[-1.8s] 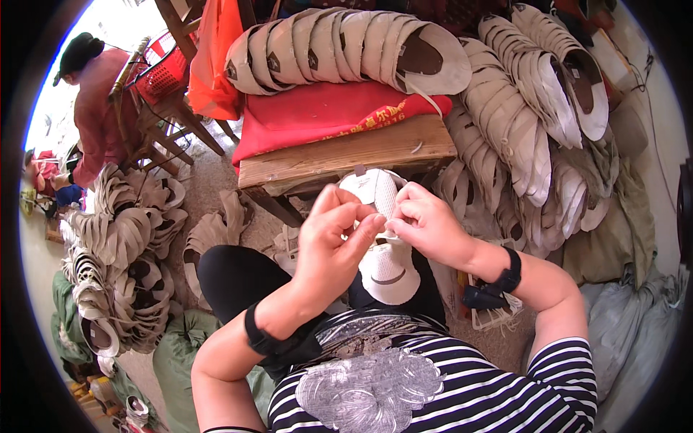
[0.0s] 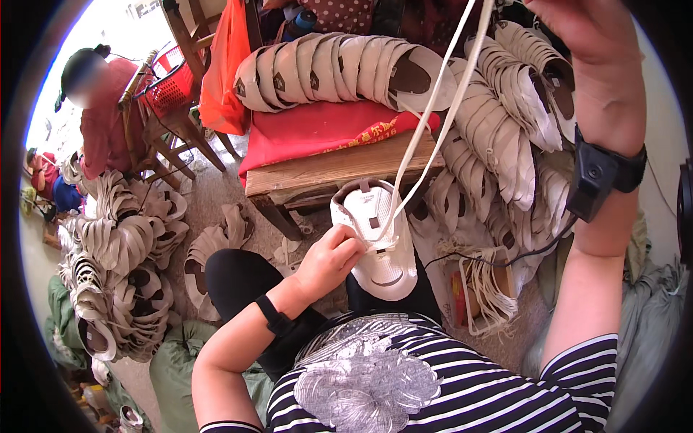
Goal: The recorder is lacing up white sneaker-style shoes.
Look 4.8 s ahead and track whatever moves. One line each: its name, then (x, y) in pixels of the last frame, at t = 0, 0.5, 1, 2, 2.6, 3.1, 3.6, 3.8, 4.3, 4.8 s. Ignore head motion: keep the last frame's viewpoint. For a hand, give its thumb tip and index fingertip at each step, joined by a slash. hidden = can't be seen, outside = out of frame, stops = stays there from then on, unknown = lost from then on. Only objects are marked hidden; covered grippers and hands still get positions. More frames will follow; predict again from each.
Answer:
white shoelace: (424, 146) (452, 133) (349, 181) (311, 191) (370, 237) (369, 238) (381, 243) (381, 243) stops
left hand: (360, 256)/(362, 249) (353, 255)/(358, 246) (362, 187)/(374, 204) (262, 179)/(271, 162) (149, 250)/(148, 238) (315, 240)/(318, 234) (364, 251)/(372, 237) (361, 255)/(370, 239) (365, 248)/(360, 244) (353, 251)/(345, 235)

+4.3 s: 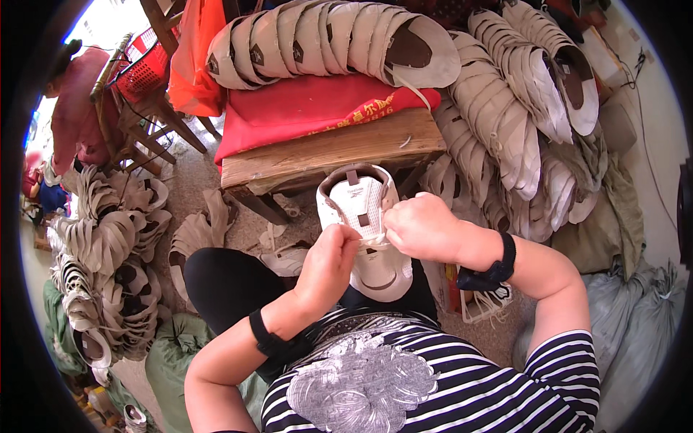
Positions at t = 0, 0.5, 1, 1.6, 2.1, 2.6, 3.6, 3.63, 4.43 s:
white shoelace: (371, 242) (371, 244) (371, 240) (370, 238) (369, 241) (368, 241) (351, 227) (349, 229) (336, 210)
left hand: (357, 244)/(353, 239) (344, 246)/(335, 228) (347, 233)/(349, 211) (339, 240)/(340, 227) (363, 214)/(366, 226) (344, 222)/(348, 223) (347, 230)/(341, 221) (346, 232)/(341, 222) (346, 225)/(346, 224)
right hand: (391, 232)/(400, 231) (401, 227)/(383, 206) (409, 227)/(397, 212) (381, 218)/(387, 212) (375, 227)/(373, 225) (380, 219)/(377, 213) (365, 225)/(359, 213) (363, 225)/(358, 214) (299, 103)/(303, 91)

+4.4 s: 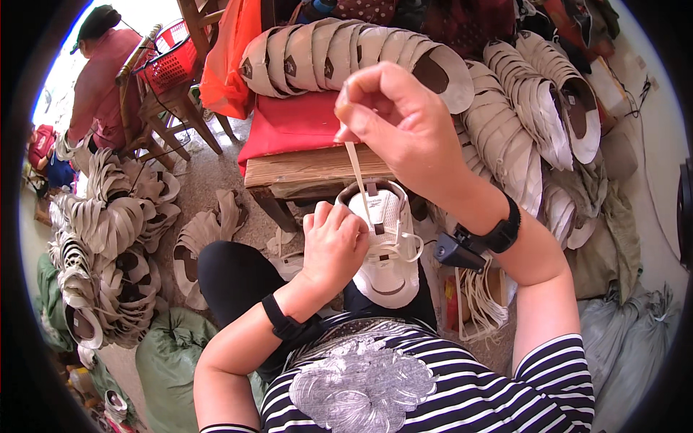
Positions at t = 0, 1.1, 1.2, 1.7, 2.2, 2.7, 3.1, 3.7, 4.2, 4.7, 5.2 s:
white shoelace: (366, 211) (390, 227) (390, 227) (398, 224) (397, 224) (381, 239) (377, 236) (372, 233) (382, 247) (381, 249) (383, 243)
left hand: (361, 233)/(361, 232) (363, 249)/(360, 243) (361, 255)/(357, 249) (366, 266)/(366, 263) (349, 229)/(349, 225) (357, 229)/(359, 222) (310, 232)/(311, 228) (261, 212)/(270, 202) (363, 241)/(362, 231) (371, 248)/(359, 247) (367, 235)/(364, 227)
right hand: (344, 115)/(348, 105) (417, 214)/(422, 211) (427, 203)/(433, 201) (540, 144)/(545, 144) (575, 140)/(579, 144) (398, 262)/(407, 253) (404, 241)/(408, 231) (402, 246)/(404, 237) (400, 235)/(398, 224) (391, 242)/(390, 234) (403, 226)/(408, 236)

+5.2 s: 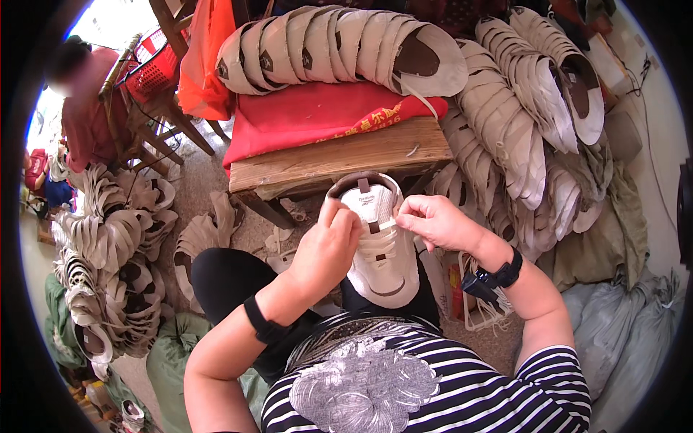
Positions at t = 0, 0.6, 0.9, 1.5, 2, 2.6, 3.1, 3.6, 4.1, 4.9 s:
left hand: (359, 233)/(355, 225) (172, 234)/(173, 233) (156, 223)/(161, 214) (340, 229)/(339, 233) (343, 236)/(338, 237) (346, 233)/(352, 215) (343, 234)/(346, 233) (338, 235)/(345, 231) (345, 235)/(357, 224) (346, 237)/(346, 227)
right hand: (397, 221)/(403, 231) (479, 216)/(476, 218) (504, 218)/(501, 211) (407, 225)/(410, 220) (397, 233)/(396, 225) (407, 225)/(391, 213) (407, 223)/(398, 211) (382, 217)/(392, 214) (363, 212)/(361, 204) (370, 192)/(369, 192)

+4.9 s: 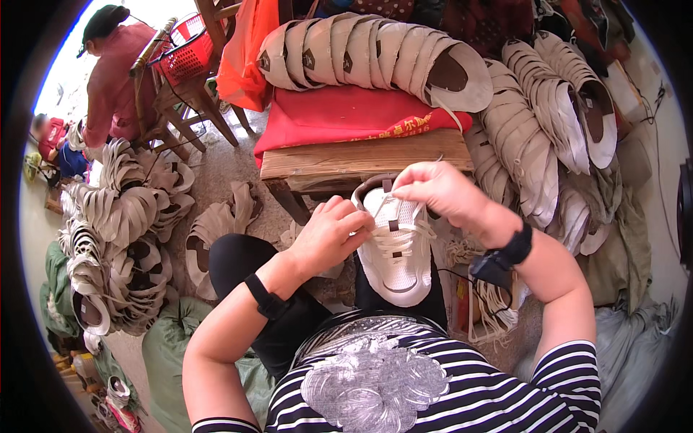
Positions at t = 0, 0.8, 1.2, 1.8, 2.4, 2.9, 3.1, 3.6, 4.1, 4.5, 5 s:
white sneaker upper: (392, 241) (417, 238) (417, 238) (417, 238) (417, 238) (417, 238) (417, 238) (417, 238) (402, 226) (403, 228) (400, 234)
white shoelace: (394, 235) (395, 234) (395, 242) (405, 228) (408, 240) (396, 225) (394, 225) (392, 229) stops
left hand: (367, 235)/(369, 225) (352, 172)/(359, 173) (412, 227)/(414, 209) (405, 191)/(410, 189) (410, 230)/(411, 219) (340, 191)/(350, 193) (286, 198)/(298, 201) (319, 207)/(328, 206) (354, 229)/(353, 234) (363, 225)/(350, 231) (362, 224)/(363, 212)
right hand: (396, 193)/(394, 193) (413, 166)/(407, 162) (400, 196)/(395, 198) (440, 155)/(437, 158) (442, 198)/(430, 194) (460, 158)/(451, 154) (472, 168)/(466, 165) (423, 213)/(428, 211) (424, 216)/(423, 203) (419, 216)/(410, 204) (415, 216)/(416, 212)

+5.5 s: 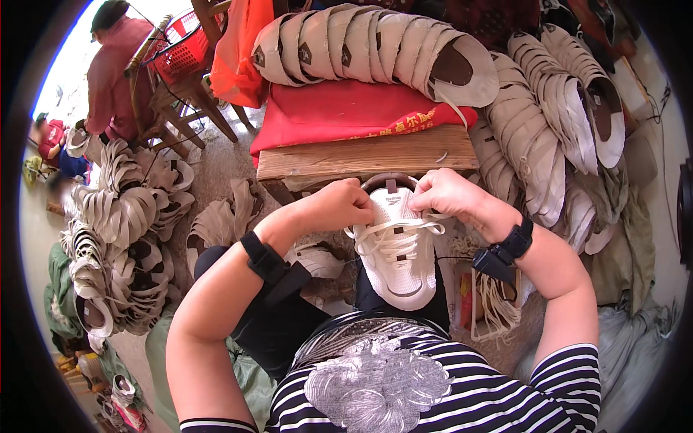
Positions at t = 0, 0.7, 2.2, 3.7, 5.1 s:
white sneaker upper: (396, 242) (393, 238) (406, 297) hidden hidden
white sneaker upper: (318, 261) (316, 264) (398, 223) (390, 239) (410, 237)
left hand: (373, 218)/(367, 218) (310, 260)/(308, 254) (346, 192)/(345, 179) (377, 216)/(354, 172) (405, 311)/(413, 315)
right hand: (410, 208)/(414, 208) (419, 191)/(419, 191) (433, 215)/(418, 206) (424, 220)/(418, 201) (482, 261)/(483, 261)

